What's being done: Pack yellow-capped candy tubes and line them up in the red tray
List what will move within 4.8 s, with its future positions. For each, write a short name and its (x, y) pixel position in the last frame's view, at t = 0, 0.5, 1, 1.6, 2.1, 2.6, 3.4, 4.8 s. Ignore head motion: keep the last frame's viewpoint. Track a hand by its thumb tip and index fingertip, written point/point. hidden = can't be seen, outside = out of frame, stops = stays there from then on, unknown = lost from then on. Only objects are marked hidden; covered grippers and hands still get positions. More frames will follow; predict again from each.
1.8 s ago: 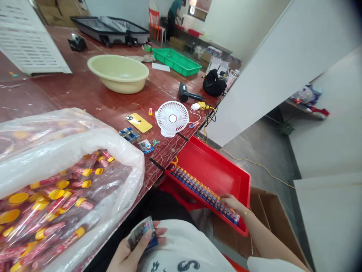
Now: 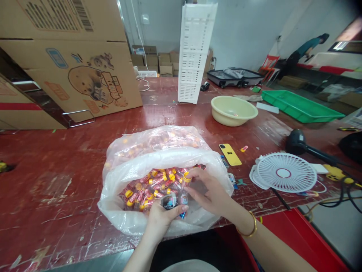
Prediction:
stack of blue printed label sleeves: (174, 202) (183, 203) (186, 202) (187, 206) (190, 206) (189, 204) (165, 204) (186, 206)
yellow-capped candy tube: (185, 184) (192, 197) (199, 199) (204, 202) outside hidden hidden hidden
yellow-capped candy tube: hidden hidden hidden hidden hidden hidden (196, 190) (199, 201)
left hand: (188, 206)/(181, 208) (195, 197)/(196, 193) (198, 201)/(197, 201) (207, 210)/(202, 205) (204, 205)/(200, 199) (200, 202)/(193, 198) (178, 200)/(176, 200) (198, 203)/(198, 197)
right hand: (188, 188)/(186, 180) (195, 195)/(196, 189) (192, 216)/(197, 192) (201, 210)/(205, 201) outside outside (196, 193)/(192, 185) (193, 218)/(200, 192)

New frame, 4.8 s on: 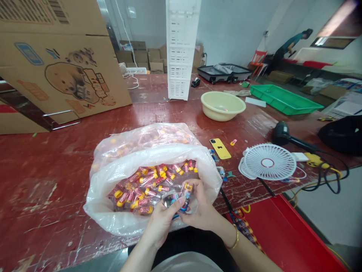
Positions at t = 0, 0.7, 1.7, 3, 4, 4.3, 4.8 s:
stack of blue printed label sleeves: (173, 202) (193, 210) (148, 200) (162, 199) (170, 197) (174, 203) (179, 202)
yellow-capped candy tube: (186, 196) outside hidden hidden hidden hidden hidden
yellow-capped candy tube: hidden hidden hidden (175, 183) (182, 197) (192, 197) outside
left hand: (184, 198)/(186, 192) (207, 212)/(199, 201) (159, 197)/(155, 194) (176, 197)/(174, 197) (181, 196)/(182, 191) (181, 193)/(186, 193) unknown
right hand: (181, 212)/(187, 187) outside (172, 192)/(167, 185) (175, 185)/(178, 179) (177, 213)/(182, 189) (202, 192)/(204, 191) outside

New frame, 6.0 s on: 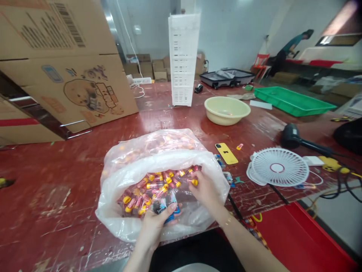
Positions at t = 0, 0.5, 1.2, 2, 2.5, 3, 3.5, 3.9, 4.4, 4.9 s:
stack of blue printed label sleeves: (166, 206) (182, 209) (183, 208) (195, 218) (198, 221) (200, 224) (170, 205) (175, 202) (180, 205) (184, 201)
yellow-capped candy tube: (193, 181) (197, 186) (195, 204) (215, 212) outside hidden hidden hidden hidden hidden
yellow-capped candy tube: hidden hidden hidden hidden hidden hidden hidden (202, 181) (193, 185) (195, 197)
left hand: (177, 202)/(176, 202) (194, 215)/(188, 216) (194, 199)/(200, 202) (208, 216)/(206, 210) unknown
right hand: (191, 182)/(191, 178) (199, 185)/(203, 185) (190, 231)/(194, 197) (221, 207)/(224, 205) outside outside (187, 187)/(183, 182) (205, 179)/(209, 174) (192, 184)/(197, 180) (189, 222)/(193, 191)

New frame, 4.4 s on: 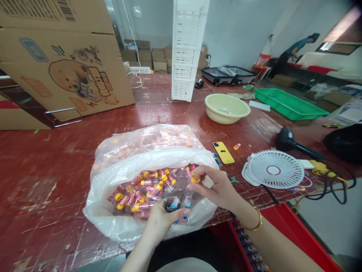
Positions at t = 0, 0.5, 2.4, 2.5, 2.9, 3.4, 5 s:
stack of blue printed label sleeves: (176, 206) (181, 202) (213, 264) (212, 256) (176, 221) (172, 206) (193, 215)
yellow-capped candy tube: (192, 187) (192, 198) hidden hidden hidden hidden hidden
yellow-capped candy tube: hidden hidden hidden hidden hidden (192, 184) (206, 210)
left hand: (191, 211)/(185, 215) (191, 196)/(195, 197) (231, 269)/(219, 247) (229, 264)/(218, 243) (188, 217)/(184, 216) (185, 208)/(179, 204) (207, 212)/(205, 210)
right hand: (191, 185)/(197, 181) (185, 224)/(191, 192) outside unknown

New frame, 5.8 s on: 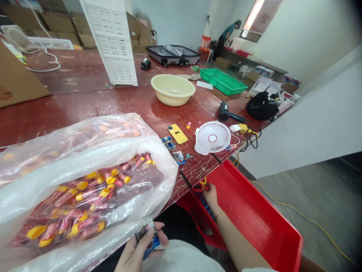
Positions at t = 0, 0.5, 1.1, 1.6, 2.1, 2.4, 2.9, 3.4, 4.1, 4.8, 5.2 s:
stack of blue printed label sleeves: (147, 236) (114, 231) (89, 229) (103, 225) (110, 224) (111, 227) (111, 225) (115, 219) (112, 221) (131, 212) (111, 222)
yellow-capped candy tube: hidden hidden (130, 188) (118, 191) (109, 201) (125, 198) (124, 201) (132, 204) (132, 207) (210, 198) hidden
left hand: (153, 225)/(160, 225) (125, 220)/(131, 211) (97, 216)/(109, 211) (112, 214)/(122, 212) (129, 217)/(123, 222) (131, 218)/(130, 225) (129, 218)/(131, 217) (129, 211)/(136, 206) (129, 211)/(136, 208) (140, 205)/(144, 196) (119, 214)/(125, 205)
right hand: (202, 182)/(204, 185) (177, 192)/(178, 188) (136, 190)/(130, 186) (126, 187)/(125, 177) (120, 197)/(115, 198) (125, 186)/(129, 186) (124, 191)/(130, 190) (127, 230)/(130, 198) (126, 234)/(130, 201) (210, 190)/(213, 193) (209, 191)/(214, 187)

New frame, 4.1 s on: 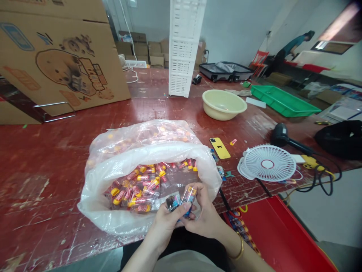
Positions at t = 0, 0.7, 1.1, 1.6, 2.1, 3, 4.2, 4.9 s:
stack of blue printed label sleeves: (175, 204) (184, 204) (171, 204) (139, 210) (159, 204) (167, 202) (179, 198) (154, 200)
yellow-capped candy tube: (189, 199) (251, 228) hidden hidden hidden hidden hidden hidden
yellow-capped candy tube: hidden hidden hidden hidden (180, 176) (181, 193) (256, 234) hidden
left hand: (191, 202)/(191, 202) (195, 202)/(192, 195) (180, 201)/(179, 195) (150, 204)/(151, 203) (173, 208)/(165, 207) (179, 196)/(181, 195) (190, 196)/(186, 188) (167, 197)/(162, 194)
right hand: (182, 220)/(189, 194) (253, 219)/(256, 223) (255, 219)/(262, 217) (157, 190)/(147, 188) (184, 177)/(187, 174) (173, 213)/(180, 188) (259, 222)/(263, 230) (178, 175)/(174, 171)

